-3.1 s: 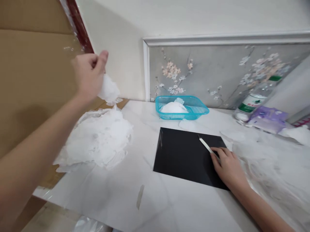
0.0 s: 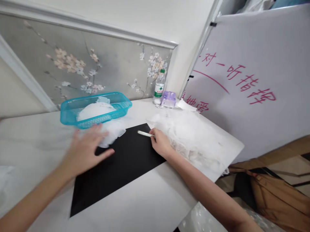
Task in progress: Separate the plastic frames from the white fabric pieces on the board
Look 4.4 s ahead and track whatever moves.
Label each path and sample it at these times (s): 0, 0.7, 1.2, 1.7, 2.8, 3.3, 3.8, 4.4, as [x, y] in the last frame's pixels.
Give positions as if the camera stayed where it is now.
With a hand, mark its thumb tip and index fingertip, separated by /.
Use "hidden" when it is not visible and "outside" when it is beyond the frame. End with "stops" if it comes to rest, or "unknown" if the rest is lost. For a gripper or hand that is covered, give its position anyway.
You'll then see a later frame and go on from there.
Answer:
white-handled tweezers: [145, 134] [144, 136] [143, 138] [144, 139] [148, 147] [148, 147] stops
left hand: [113, 149]/[110, 135] [113, 132]/[106, 115] unknown
right hand: [153, 137]/[149, 135] [152, 138]/[148, 139] [153, 139]/[148, 140] [151, 140]/[148, 141] [152, 148]/[152, 147] [153, 149]/[154, 148] stops

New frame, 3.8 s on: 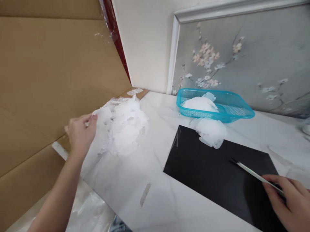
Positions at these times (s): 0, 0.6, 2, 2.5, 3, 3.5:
white-handled tweezers: [253, 173] [254, 173] [256, 174] [252, 168] stops
right hand: [265, 185]/[264, 182] [265, 185]/[265, 182] [266, 184]/[266, 182] [265, 177]/[260, 176] stops

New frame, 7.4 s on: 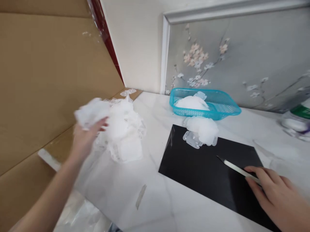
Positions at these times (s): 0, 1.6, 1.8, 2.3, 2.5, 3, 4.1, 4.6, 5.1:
white-handled tweezers: [239, 170] [238, 167] [238, 166] [239, 168] [240, 167] [236, 163] [237, 159] [237, 159] [239, 164]
thin bunch of white fabric pieces: [92, 113] [186, 126] [186, 126] [186, 126] [186, 126] hidden hidden hidden hidden
thick bunch of white fabric pieces: hidden [120, 107] [123, 109] [92, 87] [91, 72] [196, 125] [207, 123] [205, 118] [200, 122]
left hand: [107, 120]/[105, 116] [124, 110]/[116, 105] [125, 114]/[119, 107] [91, 87]/[89, 85] [92, 80]/[87, 72] [189, 137]/[189, 116] [196, 123]/[205, 113] [209, 130]/[215, 127] [183, 143]/[195, 133]
right hand: [248, 176]/[244, 173] [249, 177]/[243, 171] [249, 177]/[243, 171] [248, 176]/[243, 171] [247, 176]/[243, 170] [248, 173]/[242, 168] [257, 170]/[248, 168] [257, 170]/[248, 167] [253, 172]/[246, 171]

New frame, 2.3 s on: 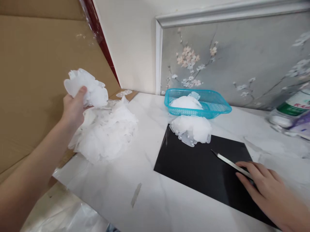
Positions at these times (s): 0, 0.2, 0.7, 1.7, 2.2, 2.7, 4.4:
white-handled tweezers: [232, 164] [232, 163] [229, 159] [230, 155] [230, 156] [232, 160] [231, 164]
thick bunch of white fabric pieces: [87, 88] [86, 74] [191, 124] [200, 122] [198, 117] [193, 121] [193, 121]
left hand: [86, 89]/[84, 87] [87, 82]/[82, 74] [184, 136]/[184, 116] [191, 122]/[199, 112] [203, 129]/[208, 126] [178, 142]/[190, 132] [152, 85]/[163, 79]
right hand: [239, 172]/[236, 167] [239, 171]/[236, 166] [240, 168]/[234, 164] [248, 165]/[239, 164] [247, 165]/[239, 163] [244, 168]/[238, 167] [239, 169]/[237, 168]

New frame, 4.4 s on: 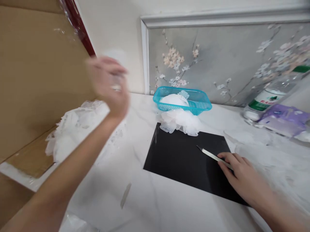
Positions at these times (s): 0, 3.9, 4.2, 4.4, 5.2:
white-handled tweezers: [213, 157] [211, 156] [210, 152] [211, 152] [206, 149]
white fabric sheet with plastic frames: hidden [92, 138] [95, 134] [96, 130] [94, 135]
right hand: [219, 160]/[218, 160] [218, 162]/[216, 159] [217, 157]/[216, 158] [216, 156]/[215, 157] [214, 153]/[212, 154]

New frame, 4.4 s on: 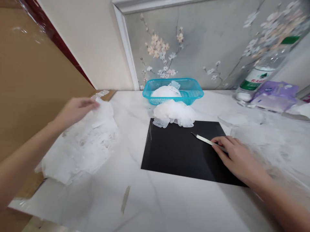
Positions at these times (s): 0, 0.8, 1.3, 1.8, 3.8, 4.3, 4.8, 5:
white-handled tweezers: [207, 140] [202, 138] [203, 138] [226, 130] [241, 187] [227, 168] [272, 180] [269, 160]
white fabric sheet with plastic frames: [85, 139] [84, 143] [106, 146] [138, 151] [177, 161] [171, 169] [174, 173] [174, 173]
left hand: [100, 104]/[99, 106] [98, 117]/[93, 119] unknown
right hand: [212, 143]/[211, 145] [209, 141]/[208, 143] [210, 142]/[208, 142] [229, 138]/[228, 137] [244, 173]/[227, 153] [208, 176]/[215, 185] [253, 183]/[265, 199] [252, 161]/[262, 164]

